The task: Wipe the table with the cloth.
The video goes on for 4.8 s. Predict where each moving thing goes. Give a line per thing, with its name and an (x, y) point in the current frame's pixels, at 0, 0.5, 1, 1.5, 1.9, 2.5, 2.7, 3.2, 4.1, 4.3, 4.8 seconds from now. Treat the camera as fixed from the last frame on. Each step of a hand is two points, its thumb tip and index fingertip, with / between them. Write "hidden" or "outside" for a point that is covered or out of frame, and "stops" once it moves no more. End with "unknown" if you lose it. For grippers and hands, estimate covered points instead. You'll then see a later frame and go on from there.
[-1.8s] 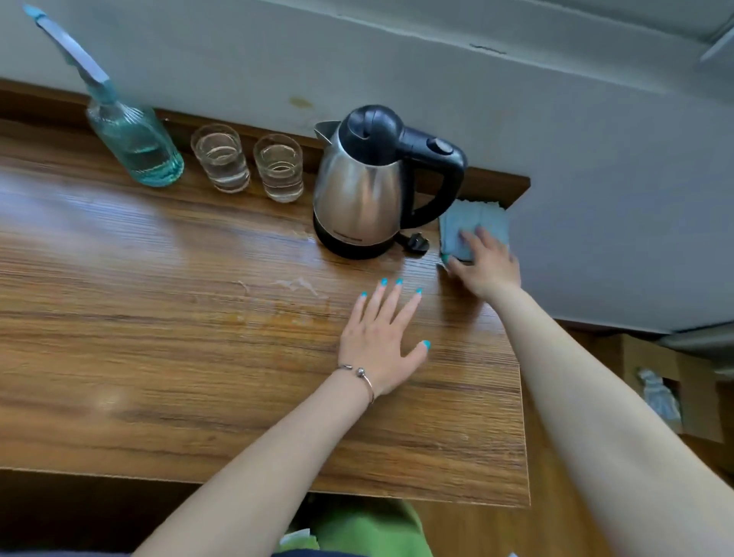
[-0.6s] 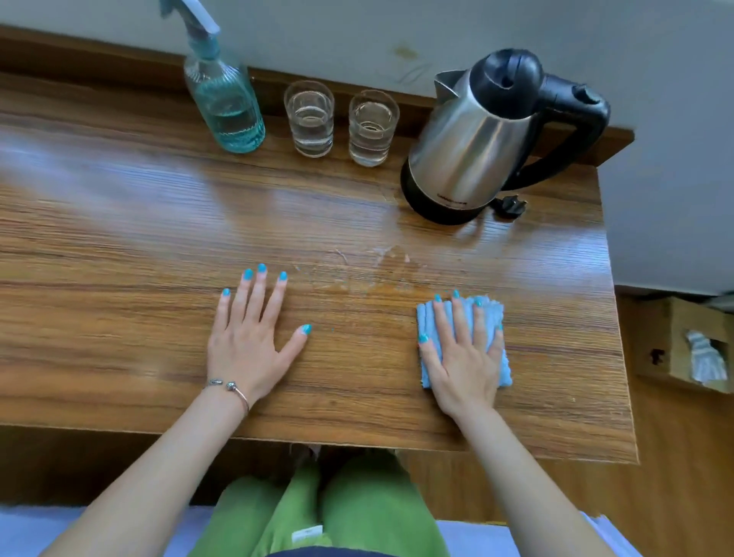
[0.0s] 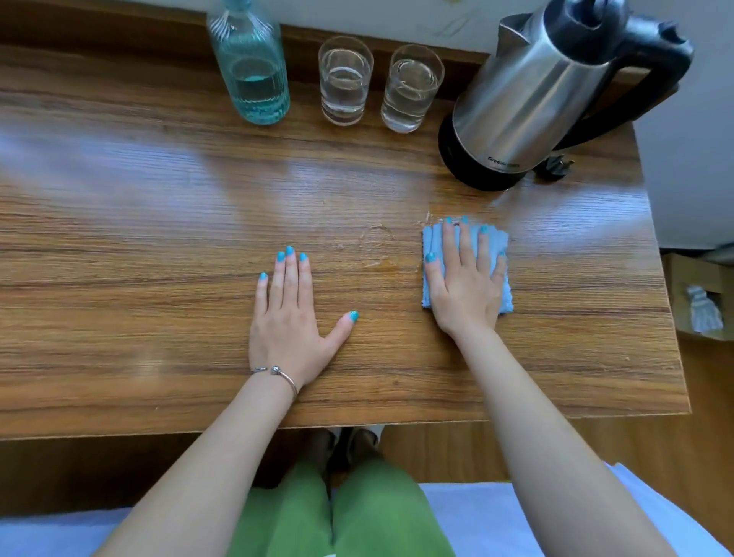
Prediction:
folded light blue cloth: (467, 268) (441, 226) (430, 304) (400, 256) (375, 232) (367, 290) (347, 203) (342, 286) (413, 196) (333, 187) (303, 238)
left hand: (349, 311)/(299, 258) (347, 310)/(298, 257) (348, 309)/(299, 258) (335, 307)/(298, 257) (337, 310)/(297, 258) (285, 280)/(260, 238) (255, 244)/(223, 207) (256, 245)/(226, 209) (256, 243)/(224, 206) (258, 244)/(226, 208) (237, 248)/(215, 209)
right hand: (435, 259)/(451, 227) (412, 213)/(427, 183) (403, 304)/(406, 266) (367, 259)/(373, 222) (342, 230)/(347, 196) (331, 300)/(332, 260) (315, 204)/(316, 170) (314, 303)/(316, 262) (384, 193)/(395, 159) (296, 188)/(304, 152) (272, 252)/(268, 214)

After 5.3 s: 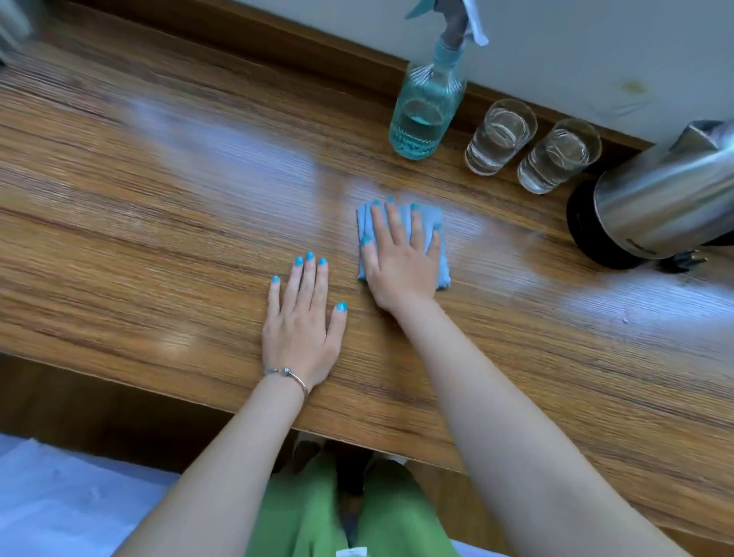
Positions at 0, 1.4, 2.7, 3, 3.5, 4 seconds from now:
folded light blue cloth: (403, 243) (433, 377) (527, 380) (548, 300) (578, 397) (581, 415)
left hand: (337, 303)/(316, 262) (384, 313)/(380, 268) (425, 328)/(416, 283) (502, 375)/(494, 327) (515, 380)/(512, 330) (521, 379)/(514, 331)
right hand: (370, 243)/(379, 210) (393, 382)/(410, 342) (492, 385)/(500, 343) (521, 302)/(524, 267) (545, 395)/(553, 356) (545, 407)/(566, 373)

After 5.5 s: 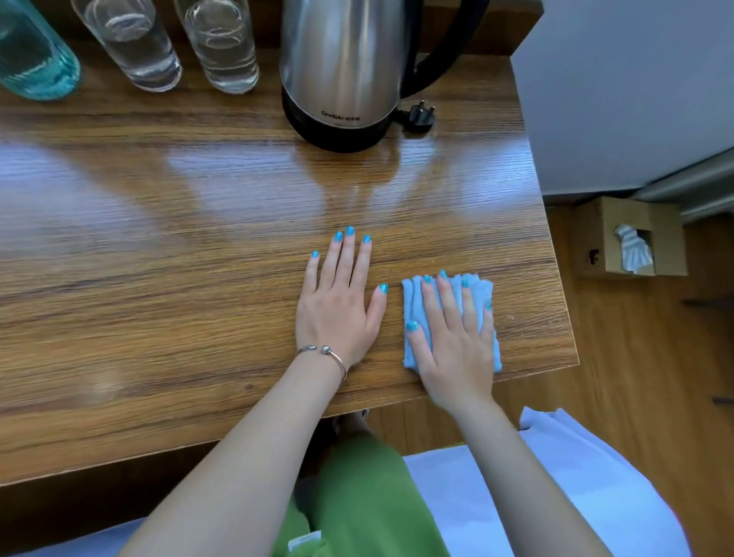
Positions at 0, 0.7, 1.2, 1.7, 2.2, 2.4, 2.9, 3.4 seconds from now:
folded light blue cloth: (451, 323) (445, 321) (465, 203) (467, 262) (479, 242) (510, 221) (516, 129) (479, 96)
left hand: (378, 284)/(359, 239) (376, 284)/(358, 239) (380, 280)/(360, 234) (445, 253)/(418, 226) (454, 222)/(441, 192) (456, 209)/(485, 184) (499, 142)/(495, 100) (458, 108)/(454, 62)
right hand: (417, 326)/(429, 285) (408, 330)/(422, 290) (433, 200)/(448, 165) (494, 260)/(511, 217) (514, 238)/(561, 177) (545, 222)/(564, 171) (542, 141)/(542, 97) (505, 103)/(502, 72)

